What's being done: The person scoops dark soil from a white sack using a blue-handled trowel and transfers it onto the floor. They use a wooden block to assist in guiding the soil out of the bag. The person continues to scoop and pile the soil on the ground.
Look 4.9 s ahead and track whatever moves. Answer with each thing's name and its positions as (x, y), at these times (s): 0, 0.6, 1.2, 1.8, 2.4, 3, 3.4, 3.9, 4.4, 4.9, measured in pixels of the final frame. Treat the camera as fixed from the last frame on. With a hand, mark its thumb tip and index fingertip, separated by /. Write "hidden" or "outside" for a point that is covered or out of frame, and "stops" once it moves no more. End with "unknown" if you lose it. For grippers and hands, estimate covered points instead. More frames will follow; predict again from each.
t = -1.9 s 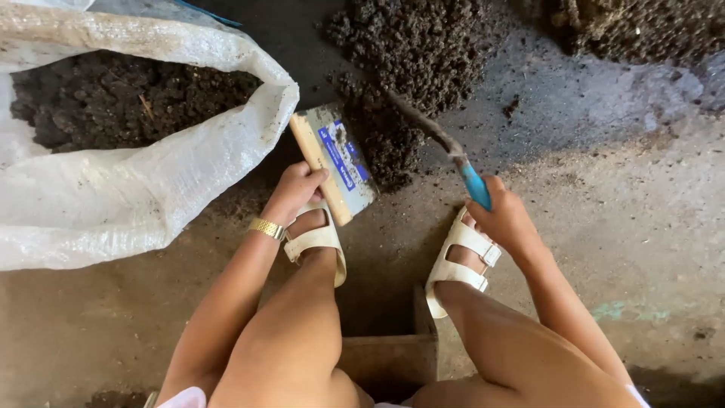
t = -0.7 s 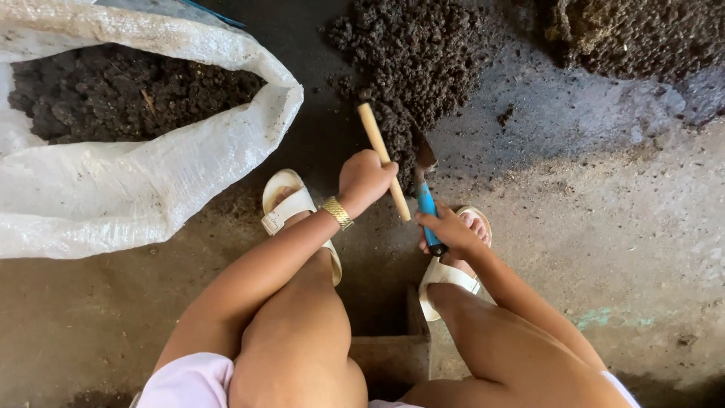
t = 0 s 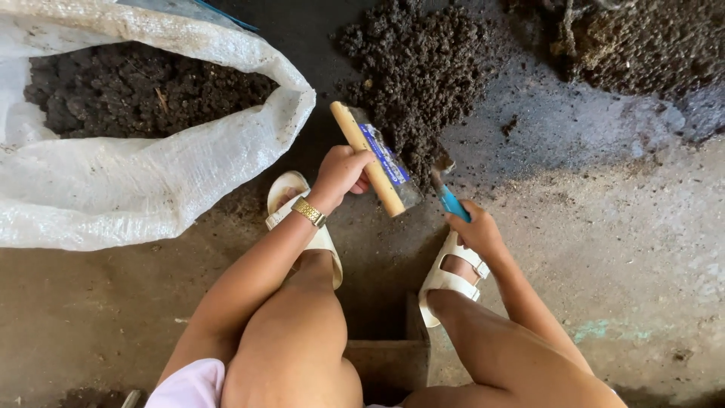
blue-handled trowel: (439, 177) (464, 172) (457, 147) (105, 74) (471, 81) (467, 113) (427, 147) (466, 136) (498, 109) (535, 114)
wooden-handled scraper with blue label: (376, 158) (358, 160) (355, 168) (367, 204) (353, 165) stops
left hand: (375, 157)/(371, 167) (356, 164)/(354, 171) (352, 171)/(354, 183) (347, 169)/(347, 178) stops
right hand: (447, 218)/(452, 211) (478, 217)/(480, 206) (509, 199)/(506, 204) (252, 93)/(178, 66) (488, 165)/(491, 130) (484, 181)/(495, 143) (455, 206)/(459, 170) (477, 199)/(491, 167) (502, 180)/(526, 146) (520, 180)/(547, 151)

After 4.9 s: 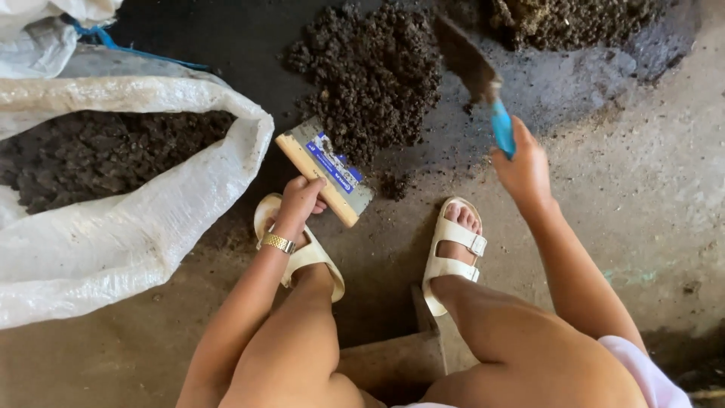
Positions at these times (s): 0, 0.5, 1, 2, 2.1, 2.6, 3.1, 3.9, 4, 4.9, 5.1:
blue-handled trowel: (488, 86) (519, 109) (511, 109) (435, 142) (430, 147) (408, 161) (409, 162) (415, 155) (411, 151) (173, 99) (380, 81)
wooden-handled scraper with blue label: (325, 171) (309, 170) (304, 169) (333, 172) (339, 172) (352, 173) (353, 174) (329, 172) (329, 172) (324, 178) (314, 170)
left hand: (324, 180)/(323, 187) (304, 181)/(302, 187) (298, 179)/(297, 186) (332, 181)/(330, 187) (337, 180)/(336, 186) (356, 179)/(351, 185) (359, 181)/(353, 191) (327, 178)/(327, 184) (327, 178)/(328, 184) (321, 182)/(314, 195) (307, 176)/(304, 188)
right hand: (490, 152)/(509, 118) (511, 169)/(527, 151) (503, 170)/(523, 153) (437, 197)/(453, 177) (434, 203)/(448, 182) (412, 217)/(420, 197) (421, 208)/(418, 199) (451, 200)/(439, 190) (454, 199)/(439, 185) (293, 140)/(246, 91) (429, 159)/(426, 114)

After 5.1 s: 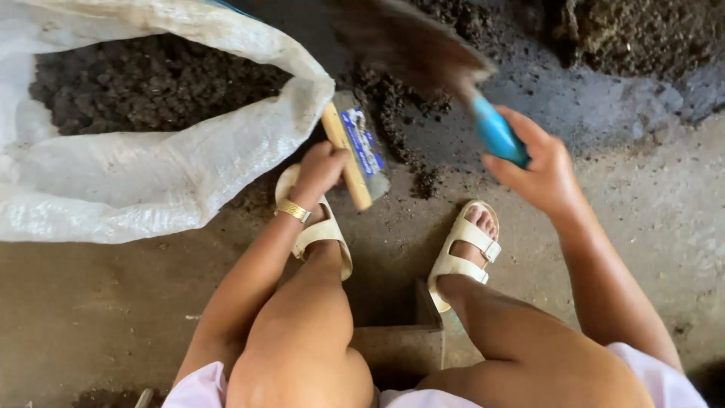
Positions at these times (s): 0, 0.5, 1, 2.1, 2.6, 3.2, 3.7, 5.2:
blue-handled trowel: (453, 71) (461, 201) (464, 191) (474, 153) (467, 162) stops
wooden-handled scraper with blue label: (355, 150) (344, 144) (341, 139) (334, 167) (330, 166) (331, 148) (347, 156) (349, 111)
left hand: (347, 154)/(341, 166) (331, 136)/(323, 149) (330, 135)/(322, 148) (325, 170)/(323, 176) (324, 165)/(321, 174) (315, 147)/(311, 154) (340, 161)/(339, 172) (345, 126)/(340, 134)
right hand: (485, 159)/(491, 113) (519, 232)/(503, 205) (517, 220)/(505, 193) (500, 204)/(505, 171) (497, 211)/(499, 180) (500, 215)/(503, 183) (502, 217)/(503, 185) (512, 202)/(506, 171)

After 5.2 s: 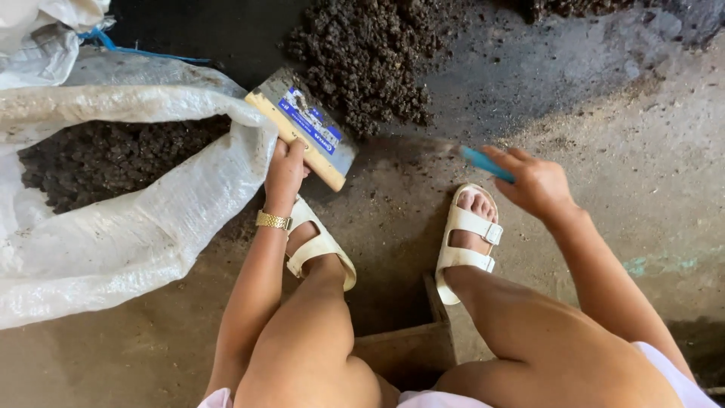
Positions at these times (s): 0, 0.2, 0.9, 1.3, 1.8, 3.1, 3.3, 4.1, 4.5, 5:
blue-handled trowel: (442, 147) (504, 109) (430, 121) (419, 123) (411, 135) (417, 128) (414, 128) (438, 142) (457, 142) (233, 158)
wooden-handled scraper with blue label: (302, 128) (305, 135) (320, 142) (328, 140) (341, 141) (352, 145) (361, 144) (332, 178) (341, 186) (329, 205)
left hand: (300, 145)/(301, 152) (302, 149)/(303, 159) (313, 149)/(318, 157) (321, 147)/(325, 156) (337, 145)/(340, 155) (349, 150)/(350, 163) (366, 151)/(360, 166) (322, 182)/(326, 189) (334, 192)/(340, 195) (319, 200)/(316, 215)
right hand: (494, 180)/(481, 150) (517, 174)/(532, 141) (429, 178)/(444, 155) (421, 183)/(435, 160) (416, 191)/(428, 167) (437, 175)/(443, 154) (432, 176)/(443, 158) (470, 183)/(470, 165) (512, 186)/(508, 191) (316, 180)/(304, 147)

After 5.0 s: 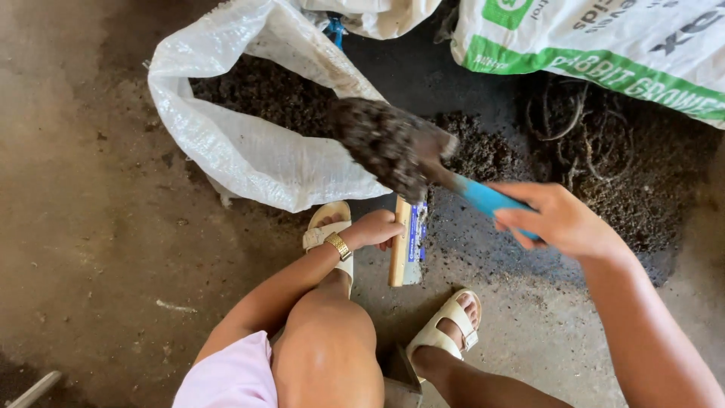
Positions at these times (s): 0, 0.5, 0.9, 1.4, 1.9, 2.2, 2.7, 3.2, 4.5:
blue-handled trowel: (433, 168) (333, 80) (316, 84) (411, 131) (520, 198) (564, 197) (559, 203) (551, 199) (576, 170)
wooden-handled scraper with blue label: (408, 239) (405, 234) (403, 233) (404, 231) (386, 226) (395, 220) stops
left hand: (401, 231)/(392, 239) (401, 231)/(396, 238) (398, 223)/(392, 231) (398, 225)/(391, 234) (380, 223)/(371, 232) (384, 219)/(380, 230) (384, 220)/(381, 230) (385, 220)/(381, 230) (386, 215)/(378, 223)
right hand: (498, 214)/(480, 192) (388, 122)/(376, 95) (375, 122)/(352, 96) (457, 177)/(460, 144) (533, 249)/(530, 235) (556, 245)/(580, 228) (539, 247)/(567, 231) (536, 242)/(562, 225) (569, 184)/(582, 176)

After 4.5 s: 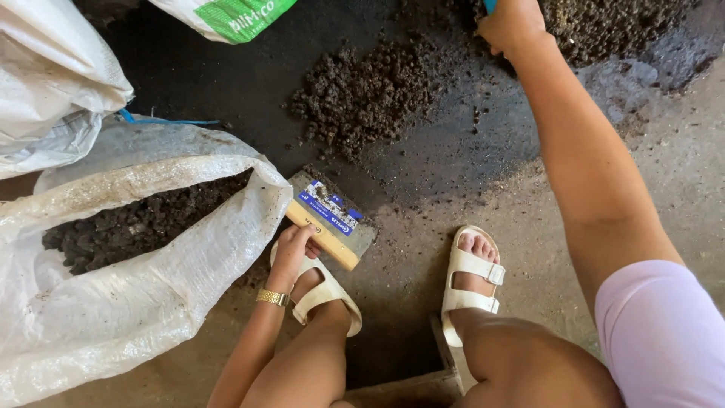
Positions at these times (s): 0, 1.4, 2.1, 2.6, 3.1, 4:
blue-handled trowel: (489, 5) (474, 73) (529, 66) (522, 41) (503, 38) (464, 31)
dirty tangled rope: hidden (435, 22) (423, 8) stops
right hand: (492, 30)/(503, 6) (502, 142)/(517, 123) (536, 141)/(548, 119) (524, 111)/(554, 72) outside (486, 94)/(507, 56)

